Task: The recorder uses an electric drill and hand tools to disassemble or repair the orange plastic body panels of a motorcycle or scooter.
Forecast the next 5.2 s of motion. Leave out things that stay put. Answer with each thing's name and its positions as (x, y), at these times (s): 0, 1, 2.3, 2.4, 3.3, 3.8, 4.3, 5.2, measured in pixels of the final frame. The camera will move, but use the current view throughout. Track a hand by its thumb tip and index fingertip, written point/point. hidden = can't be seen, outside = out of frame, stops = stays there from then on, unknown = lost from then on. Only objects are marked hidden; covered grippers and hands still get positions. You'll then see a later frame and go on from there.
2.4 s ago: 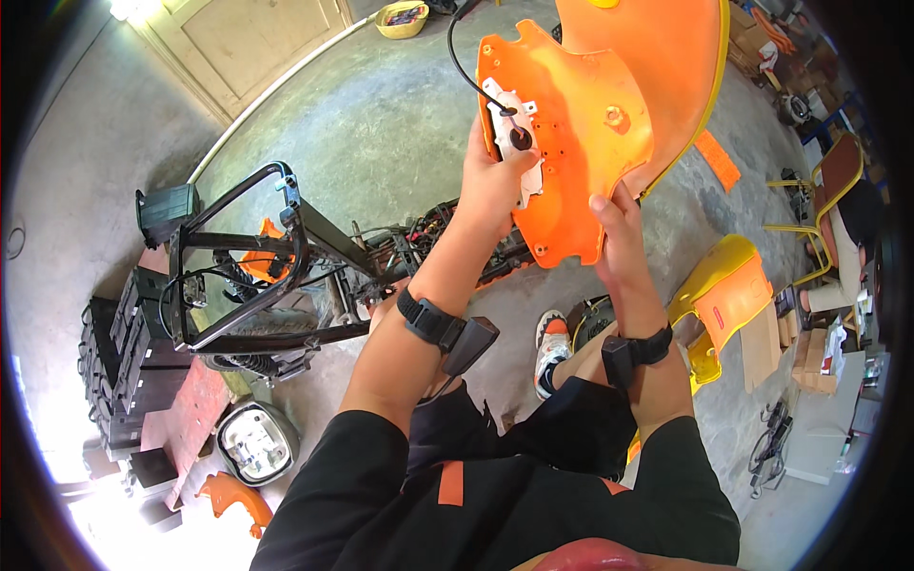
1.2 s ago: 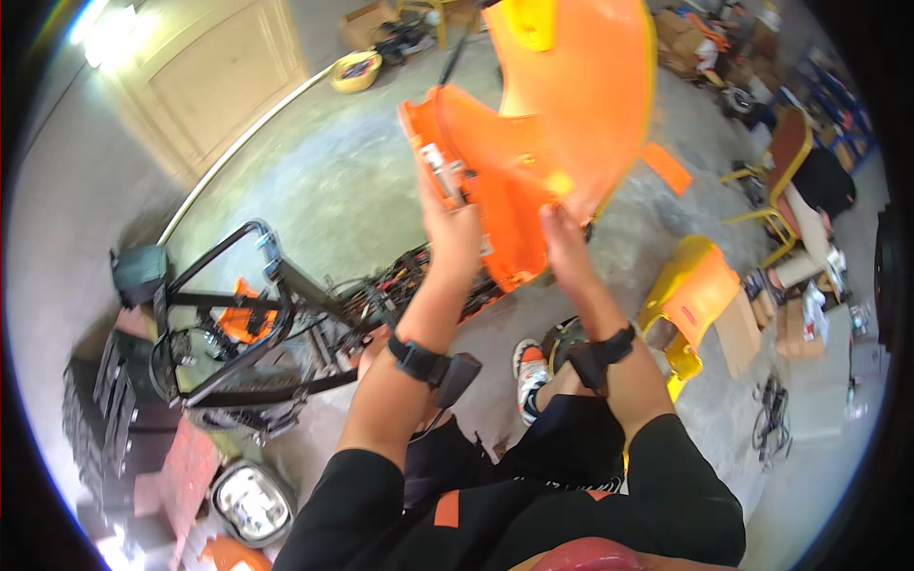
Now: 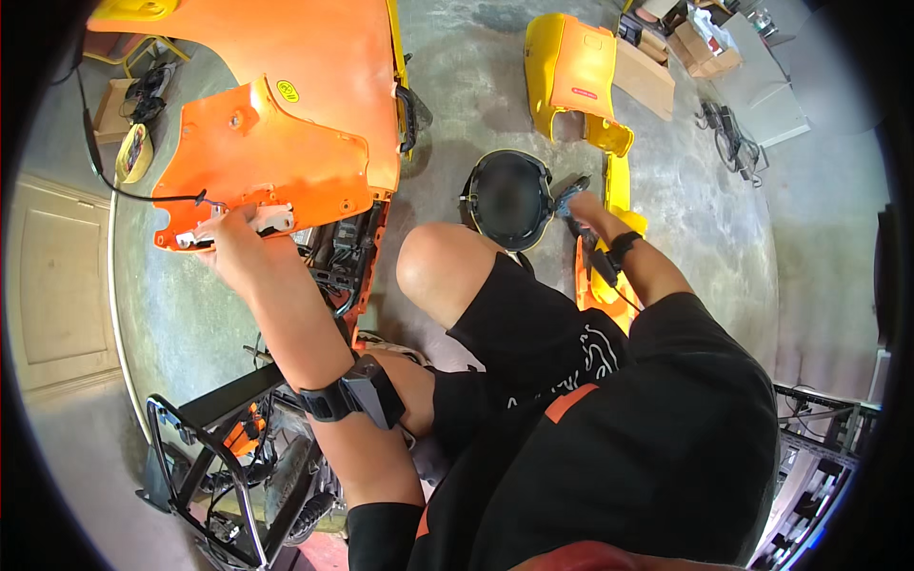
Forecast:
orange plastic body panel with white light fitting and black cable: (264, 164) (243, 229) (257, 215) (257, 209) (263, 206) (274, 214) (282, 216) (280, 205)
left hand: (248, 204)/(200, 208) (221, 264)/(204, 260) (232, 243)/(220, 239) (232, 237)/(220, 233) (232, 228)/(219, 218) (239, 221)/(229, 214) (247, 217)/(238, 213) (252, 217)/(239, 209)
right hand: (571, 209)/(573, 207) (524, 208)/(525, 211) (518, 198)/(523, 203) (524, 186)/(524, 193) (523, 179)/(521, 183) (521, 207)/(521, 206) (521, 202)/(523, 202) (513, 177)/(516, 188)

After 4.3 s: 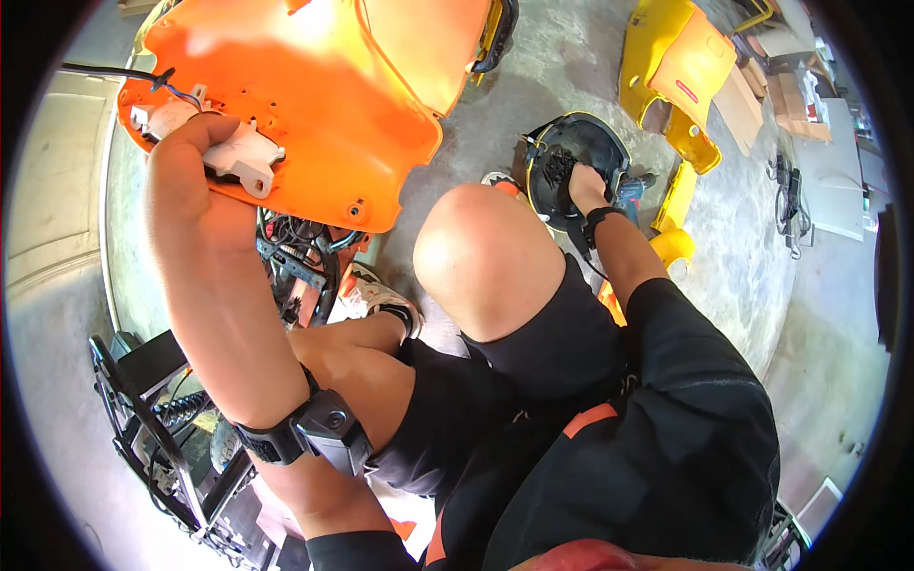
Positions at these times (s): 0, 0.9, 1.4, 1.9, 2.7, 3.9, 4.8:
orange plastic body panel with white light fitting and black cable: (278, 117) (281, 100) (278, 115) (280, 103) (221, 7) outside outside
left hand: (224, 114)/(217, 105) (232, 114)/(222, 99) (227, 121)/(215, 110) (236, 122)/(215, 104) (240, 103)/(128, 74) (229, 84)/(92, 97) (250, 109)/(144, 48)
right hand: (577, 173)/(578, 173) (583, 145)/(582, 158) (552, 174)/(558, 163) (553, 162)/(560, 165) outside (150, 19)/(175, 51) (201, 26)/(245, 27)

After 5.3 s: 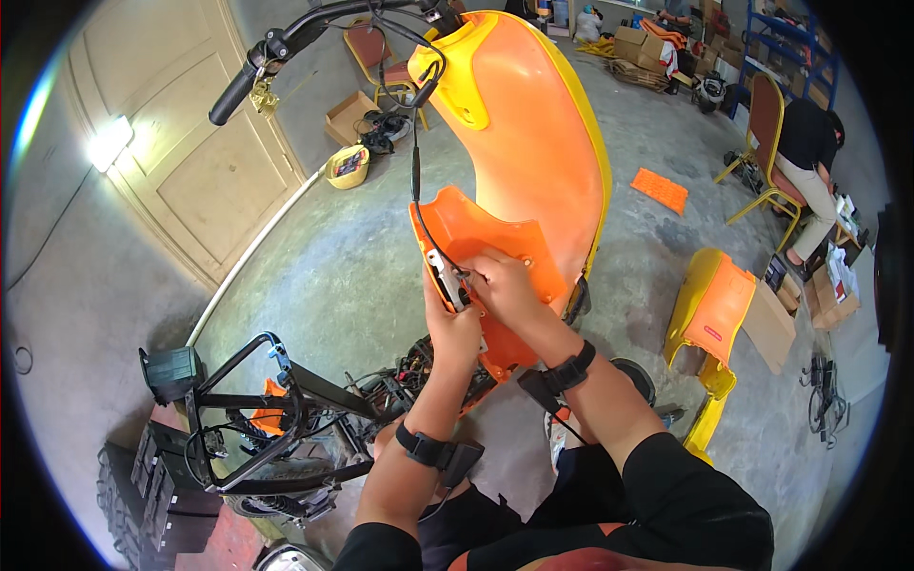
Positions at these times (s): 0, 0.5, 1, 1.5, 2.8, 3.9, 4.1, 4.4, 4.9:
orange plastic body panel with white light fitting and black cable: (483, 264) (487, 276) (493, 283) (493, 282) (490, 293) stops
right hand: (469, 270)/(466, 263) (477, 282)/(480, 283) (483, 281)/(484, 280) (474, 271)/(483, 276) (471, 284)/(478, 280) stops

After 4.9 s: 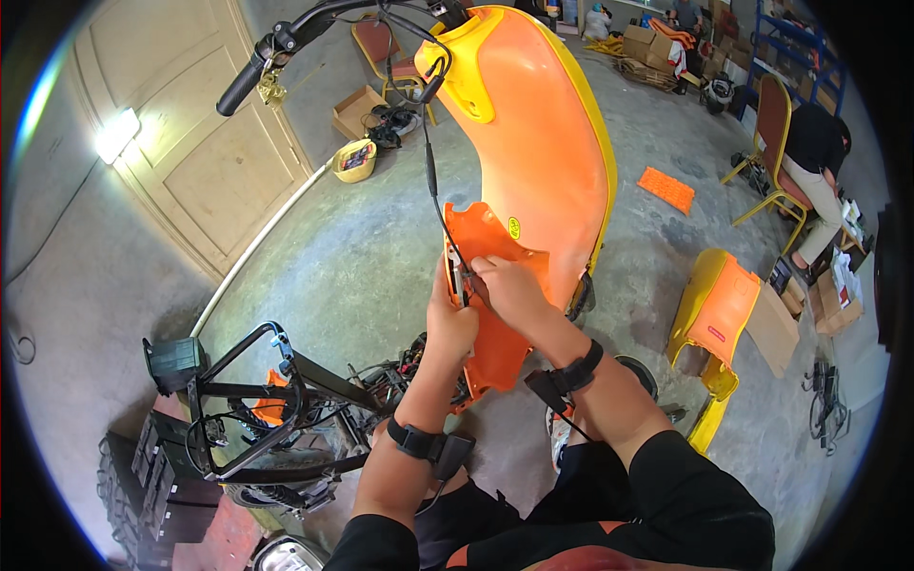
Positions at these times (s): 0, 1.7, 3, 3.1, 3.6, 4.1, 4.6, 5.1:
right hand: (480, 277)/(482, 275) (473, 282)/(485, 278) (479, 276)/(484, 278) (479, 278)/(487, 279) (476, 281)/(485, 280) (480, 278)/(484, 278) (475, 278)/(478, 276) (462, 265)/(466, 275)

